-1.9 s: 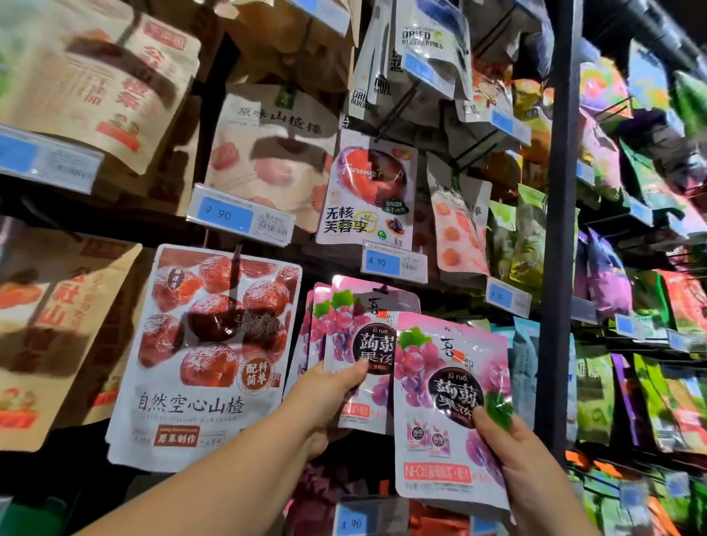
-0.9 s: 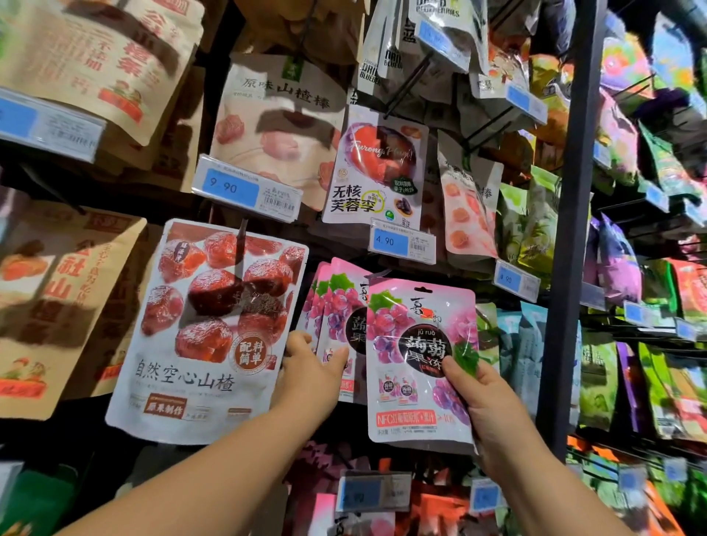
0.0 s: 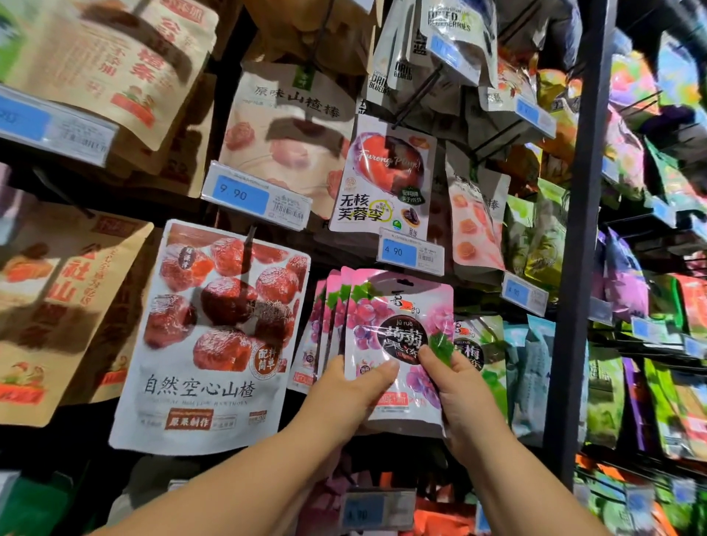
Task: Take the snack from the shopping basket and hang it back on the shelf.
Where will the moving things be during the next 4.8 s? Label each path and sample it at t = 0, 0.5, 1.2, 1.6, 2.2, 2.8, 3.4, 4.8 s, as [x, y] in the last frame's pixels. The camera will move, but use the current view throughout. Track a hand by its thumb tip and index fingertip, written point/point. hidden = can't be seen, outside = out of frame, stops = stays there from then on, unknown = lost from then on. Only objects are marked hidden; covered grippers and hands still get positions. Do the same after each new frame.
pink grape jelly pouch: [400, 348] [387, 346] [369, 347] [357, 343] [347, 339] [351, 340] hidden hidden
left hand: [409, 363]/[388, 357] [405, 352]/[378, 344] [362, 360]/[343, 313] [350, 355]/[333, 315] [335, 354]/[314, 318] [395, 404]/[377, 378] outside outside
right hand: [418, 347]/[405, 346] [405, 337]/[396, 348] [367, 381]/[395, 335] [358, 374]/[385, 332] [346, 369]/[370, 331] [408, 397]/[407, 381] outside outside

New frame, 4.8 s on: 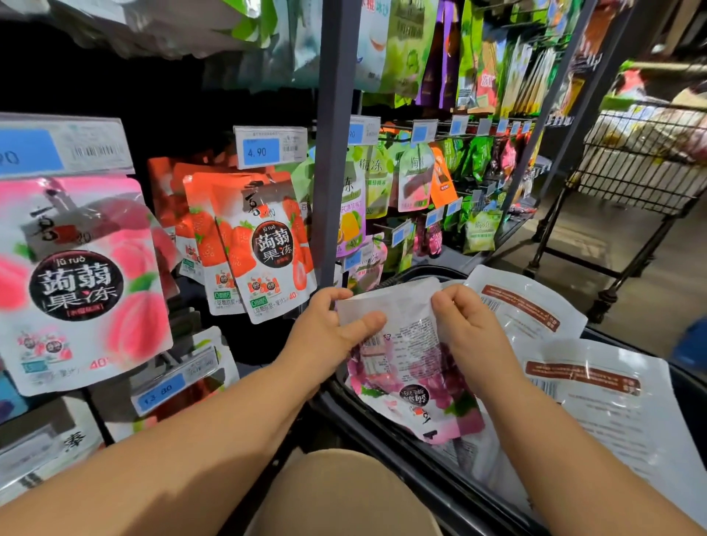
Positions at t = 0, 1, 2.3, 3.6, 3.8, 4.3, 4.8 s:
pink grape jelly pouch: [411, 360] [433, 326] [424, 313] [366, 306] [361, 312] [348, 311] [343, 302]
pink grape jelly pouch: hidden [459, 430] [459, 430] [459, 430] [459, 432] [443, 375] [481, 284]
left hand: [390, 320]/[354, 299] [412, 331]/[411, 321] [412, 304]/[389, 285] [371, 328]/[358, 308] [365, 335]/[354, 316] [359, 327]/[349, 308] [358, 311]/[345, 299]
right hand: [431, 292]/[431, 315] [462, 279]/[411, 325] [433, 333]/[430, 282] [441, 360]/[447, 357] [432, 400]/[448, 393] [442, 337]/[465, 347] [525, 286]/[517, 293]

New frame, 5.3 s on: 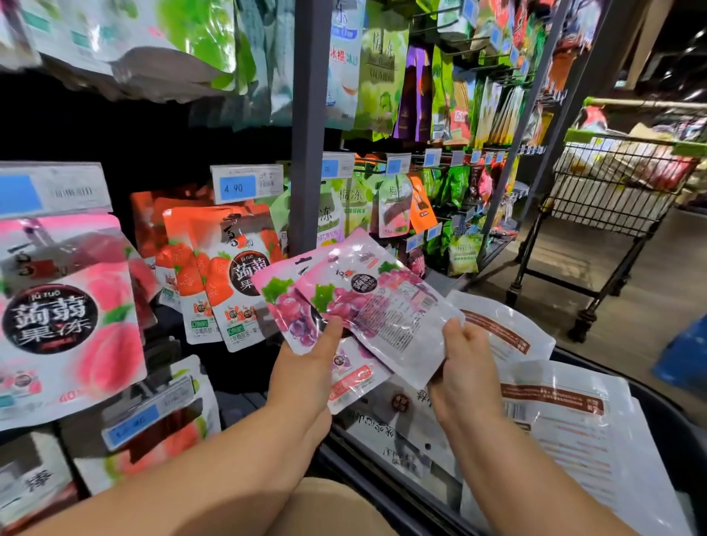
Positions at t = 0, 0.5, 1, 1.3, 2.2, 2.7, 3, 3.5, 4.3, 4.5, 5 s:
pink grape jelly pouch: [315, 332] [306, 336] [311, 333] [322, 320] [270, 286] [124, 228] outside outside outside outside outside
pink grape jelly pouch: [381, 306] [351, 310] [351, 304] [368, 298] [328, 270] [43, 173] outside hidden hidden hidden hidden
left hand: [338, 305]/[314, 313] [327, 306]/[320, 315] [334, 301]/[325, 314] [353, 312]/[344, 311] [310, 280]/[293, 282] [167, 205]/[160, 221] [33, 124]/[28, 129] outside outside outside outside
right hand: [445, 319]/[438, 324] [388, 333]/[395, 302] [355, 389]/[374, 308] [361, 363]/[384, 300] [373, 291]/[356, 288] [196, 301]/[249, 229] [91, 240]/[155, 158] outside/[5, 1] outside outside outside

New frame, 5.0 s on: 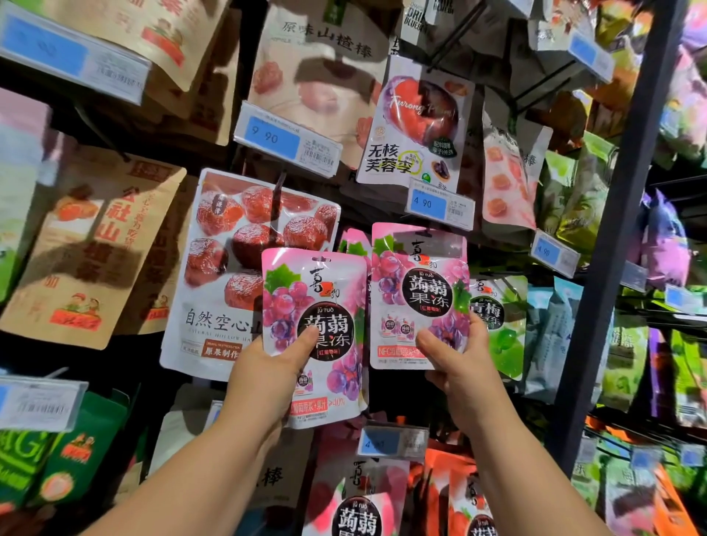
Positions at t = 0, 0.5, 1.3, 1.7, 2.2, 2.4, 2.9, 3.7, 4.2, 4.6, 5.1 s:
pink grape jelly pouch: [316, 335] [301, 325] [385, 318] [419, 308] [417, 297] [415, 296] [399, 298] [377, 294] [384, 293] [385, 294] hidden
pink grape jelly pouch: [420, 296] [400, 298] [371, 273] [371, 273] [371, 273] [371, 273] hidden hidden hidden hidden hidden
left hand: [316, 327]/[313, 332] [301, 316]/[297, 321] [377, 315]/[372, 314] [429, 288]/[397, 298] [409, 279]/[397, 288] [412, 279]/[394, 291] [392, 296]/[360, 246] [372, 298]/[349, 256] [383, 315]/[362, 274] [443, 398]/[433, 364] outside
right hand: [412, 336]/[450, 298] [396, 324]/[426, 303] [396, 338]/[404, 319] [422, 334]/[466, 297] [418, 319]/[455, 277] [418, 319]/[450, 278] [402, 317]/[432, 281] [377, 315]/[401, 284] [388, 325]/[400, 297] [466, 400]/[461, 371] outside

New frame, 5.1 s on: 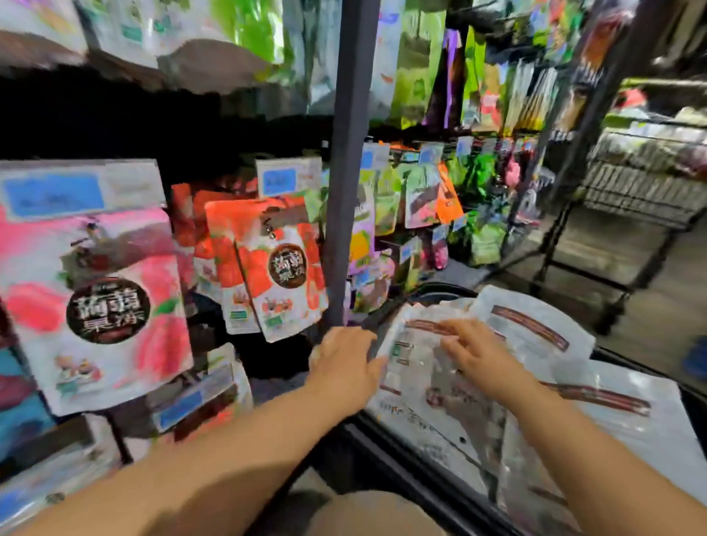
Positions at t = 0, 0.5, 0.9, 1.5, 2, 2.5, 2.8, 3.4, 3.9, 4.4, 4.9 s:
white hawthorn snack bag: [585, 453] [585, 453] [592, 479] [552, 363] [480, 347] [476, 337] [465, 314] [472, 306] [561, 247] [451, 293] [371, 294]
white hawthorn snack bag: [508, 370] [508, 370] [508, 370] [508, 370] [508, 370] [508, 370] [508, 370] [508, 370] [508, 370] [508, 370] [499, 409]
left hand: [383, 352]/[374, 334] [391, 365]/[379, 343] [389, 364]/[380, 347] [396, 368]/[383, 349] [386, 360]/[385, 341] [392, 338]/[382, 344] [388, 317]/[381, 316] [385, 267]/[399, 283] [491, 314]/[431, 295] [437, 349]/[434, 328] [372, 346]/[365, 323]
right hand: [440, 338]/[434, 332] [524, 323]/[543, 301] [558, 358]/[577, 351] [660, 325]/[653, 350] [583, 327]/[582, 342] [581, 325]/[577, 339] [518, 321]/[549, 300] [527, 349]/[517, 312] [617, 303]/[577, 328] [507, 328]/[478, 340] [505, 354]/[519, 343]

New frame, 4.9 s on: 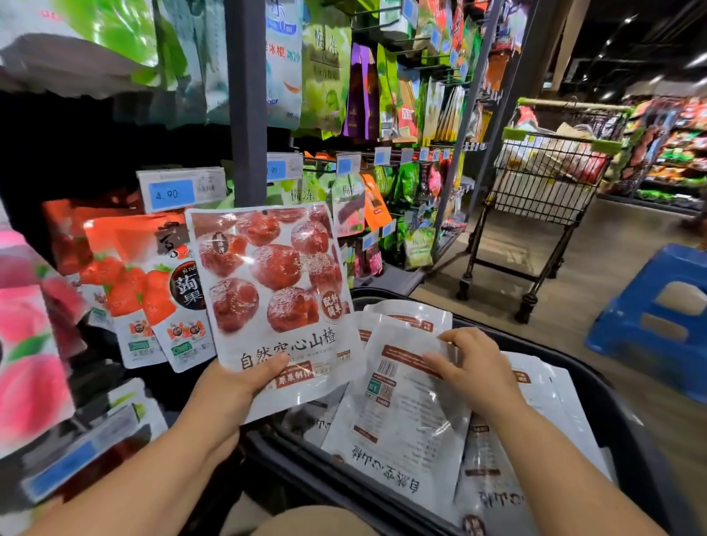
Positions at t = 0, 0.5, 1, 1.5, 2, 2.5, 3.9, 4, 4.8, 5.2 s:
white hawthorn snack bag: [278, 306] [306, 318] [331, 326] [322, 321] [263, 304] [222, 274] [72, 242] outside hidden hidden
white hawthorn snack bag: [403, 409] [410, 357] [406, 352] [403, 358] [400, 347] [421, 326] [266, 226] [206, 213] hidden hidden
left hand: [287, 360]/[280, 337] [303, 372]/[295, 351] [319, 368]/[309, 353] [315, 365]/[303, 354] [276, 356]/[265, 343] [252, 325]/[244, 317] [138, 326]/[117, 297] [85, 322]/[62, 299] unknown
right hand: [422, 351]/[436, 339] [478, 326]/[483, 345] [441, 370]/[452, 320] [437, 392]/[429, 326] [442, 339]/[447, 334] [496, 313]/[492, 324] [391, 221]/[353, 243] [373, 207]/[333, 242] outside unknown

